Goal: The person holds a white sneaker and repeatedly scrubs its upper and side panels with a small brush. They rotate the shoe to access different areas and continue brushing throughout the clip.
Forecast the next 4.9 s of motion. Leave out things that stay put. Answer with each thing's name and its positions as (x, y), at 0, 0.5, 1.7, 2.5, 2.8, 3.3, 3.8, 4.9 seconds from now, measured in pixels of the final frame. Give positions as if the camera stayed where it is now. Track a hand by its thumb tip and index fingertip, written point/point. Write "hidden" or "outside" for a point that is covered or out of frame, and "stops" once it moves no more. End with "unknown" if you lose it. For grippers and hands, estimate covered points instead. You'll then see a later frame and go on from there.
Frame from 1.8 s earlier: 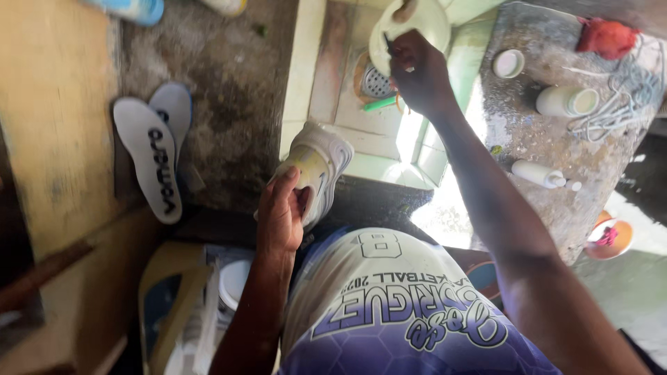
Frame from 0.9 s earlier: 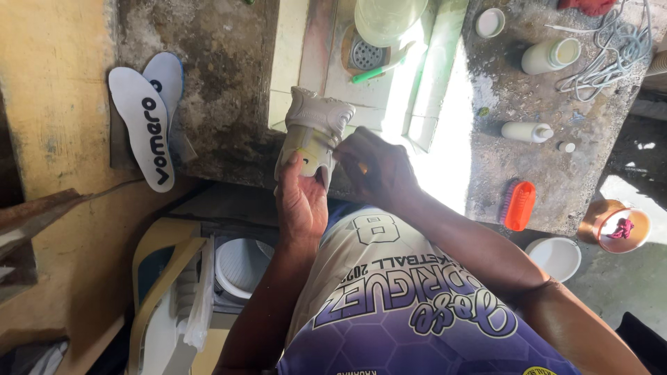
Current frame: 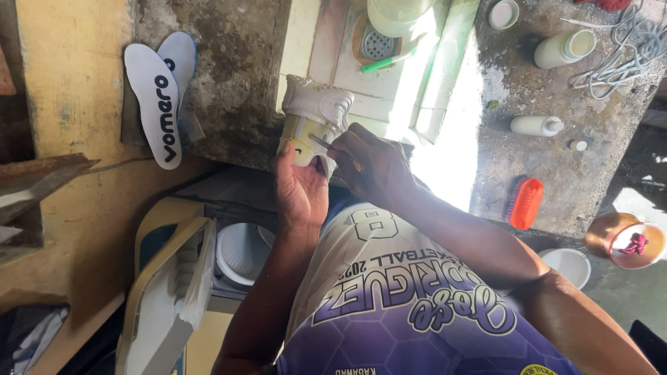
white sneaker: (313, 119) (315, 122) (315, 123) (314, 125) (314, 126) (313, 126) (309, 137) (314, 140)
small yellow-handled scissors: (333, 149) (338, 142) (347, 139) (340, 146) (334, 152) (339, 147) (430, 147) (461, 159)
left hand: (284, 144)/(300, 123) (286, 148)/(302, 129) (280, 152)/(297, 130) (280, 152)/(295, 128) (280, 152)/(296, 129) (277, 154)/(296, 130) (295, 157)/(290, 139) (294, 162)/(293, 142)
right hand: (336, 152)/(336, 145) (336, 150)/(340, 144) (340, 142)/(342, 137) (337, 153)/(336, 144) (334, 159)/(333, 148) (339, 156)/(338, 146) (428, 140)/(432, 140) (460, 161)/(465, 161)

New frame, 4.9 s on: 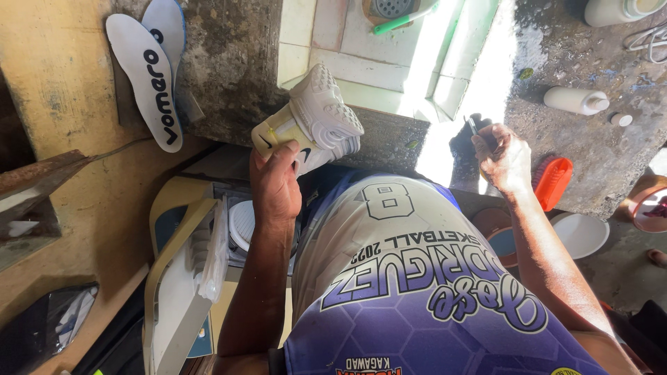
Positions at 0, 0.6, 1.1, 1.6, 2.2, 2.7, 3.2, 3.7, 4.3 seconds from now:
white sneaker: (311, 123) (314, 125) (311, 127) (306, 123) (321, 144) (316, 164) (277, 177) (292, 157) (328, 138)
small yellow-handled scissors: (476, 135) (482, 155) (486, 148) (502, 152) stops
green calamansi half: hidden hidden (483, 124) (425, 153) (424, 126) (405, 113) hidden hidden (374, 110)
left hand: (289, 148)/(288, 125) (295, 148)/(298, 128) (288, 150)/(294, 129) (274, 135)/(283, 122) (289, 128)/(300, 135) (289, 140)/(304, 160) (265, 173)/(286, 177) (317, 145)/(312, 155) (357, 143)/(339, 134)
right hand: (475, 138)/(480, 137) (474, 137)/(477, 138) (479, 138)/(486, 136) (427, 147)/(430, 137) (428, 128)/(427, 124) (408, 110)/(405, 108) unknown

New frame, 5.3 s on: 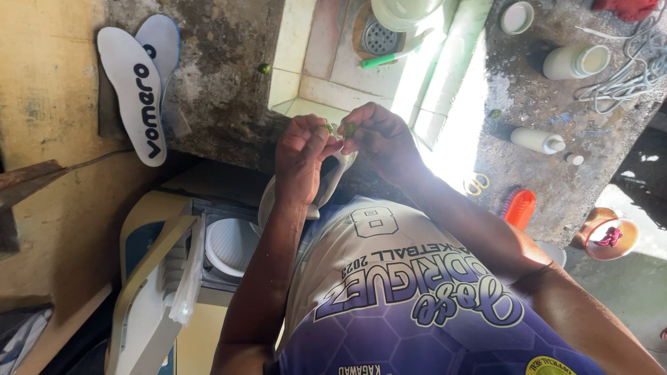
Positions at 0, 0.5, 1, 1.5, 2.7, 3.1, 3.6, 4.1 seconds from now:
white sneaker: (321, 179) (321, 179) (317, 167) (329, 148) (334, 181) (334, 182) (334, 183) (331, 177)
green calamansi half: (349, 129) (363, 117) (410, 128) (418, 130) hidden hidden hidden hidden
green calamansi half: (330, 128) (197, 85) (195, 119) stops
left hand: (325, 129)/(321, 121) (214, 87)/(189, 82) (363, 162)/(343, 153) (318, 139)/(314, 148) (361, 141)/(365, 137) (354, 149)/(371, 129) (357, 151)/(369, 137) (362, 145)/(363, 144)
right hand: (355, 137)/(350, 122) (372, 125)/(372, 116) (418, 131)/(417, 120) (421, 139)/(419, 128) (377, 176)/(366, 164) (374, 177)/(363, 163) (376, 179)/(364, 163) (381, 173)/(367, 156)

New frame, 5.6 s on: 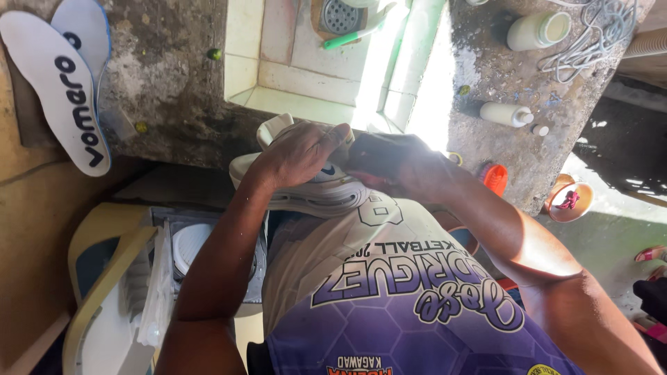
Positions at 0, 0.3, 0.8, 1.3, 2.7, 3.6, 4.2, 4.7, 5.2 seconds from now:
left hand: (336, 139)/(348, 123) (344, 127)/(340, 149) (341, 127)/(336, 151) (346, 130)/(340, 156) (343, 169)/(346, 158) (326, 153)/(342, 135) (336, 146)/(347, 137) (342, 145)/(346, 142) (348, 133)/(351, 134)
right hand: (361, 179)/(349, 162) (358, 174)/(348, 159) (364, 171)/(348, 156) (363, 181)/(348, 165) (369, 165)/(357, 151) (361, 171)/(355, 163) (365, 171)/(357, 164) stops

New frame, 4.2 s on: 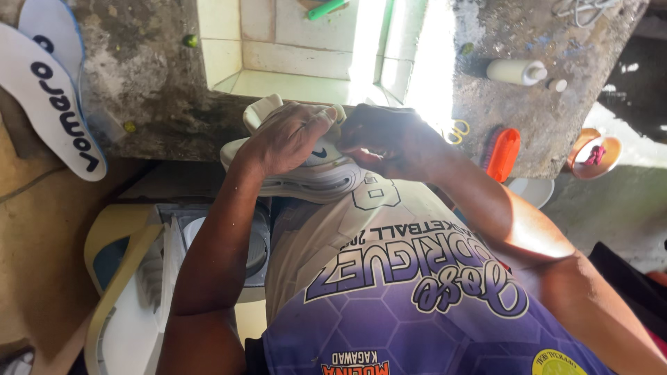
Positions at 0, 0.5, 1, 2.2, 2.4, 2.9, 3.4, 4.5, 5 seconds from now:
left hand: (325, 126)/(336, 115) (331, 124)/(338, 120) (334, 110)/(340, 111) (334, 113)/(325, 129) (331, 113)/(324, 132) (336, 117)/(332, 121) (334, 117)/(329, 123) (341, 115)/(338, 116) (340, 112)/(335, 122)

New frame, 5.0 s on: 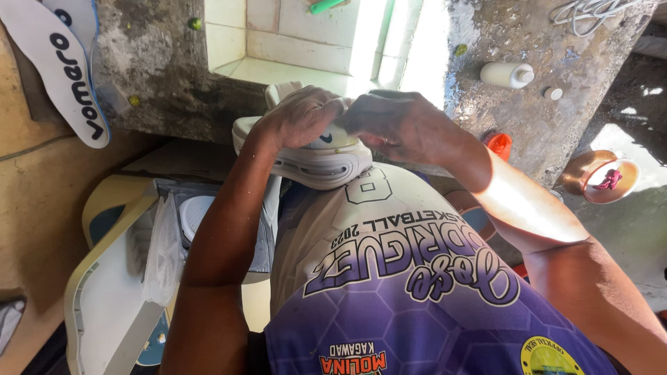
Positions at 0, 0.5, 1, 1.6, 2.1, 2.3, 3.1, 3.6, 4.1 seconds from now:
white sneaker: (313, 148) (313, 149) (311, 150) (323, 144) (326, 145) (325, 145) stops
green calamansi half: hidden hidden hidden (376, 107) (383, 105) (383, 109) (343, 158) (348, 142) (348, 142)
left hand: (344, 106)/(339, 117) (344, 110)/(343, 112) (344, 111)/(343, 117) (332, 148)/(329, 136) (332, 152)/(327, 138) (331, 155)/(328, 137) (329, 159)/(322, 148) (325, 164)/(315, 154) (324, 159)/(317, 147)
right hand: (358, 149)/(341, 133) (356, 146)/(341, 132) (356, 144)/(344, 132) (382, 112)/(384, 106) (390, 109)/(392, 104) (392, 113)/(394, 110) (355, 165)/(343, 151) (362, 152)/(361, 147) (354, 154)/(348, 140)

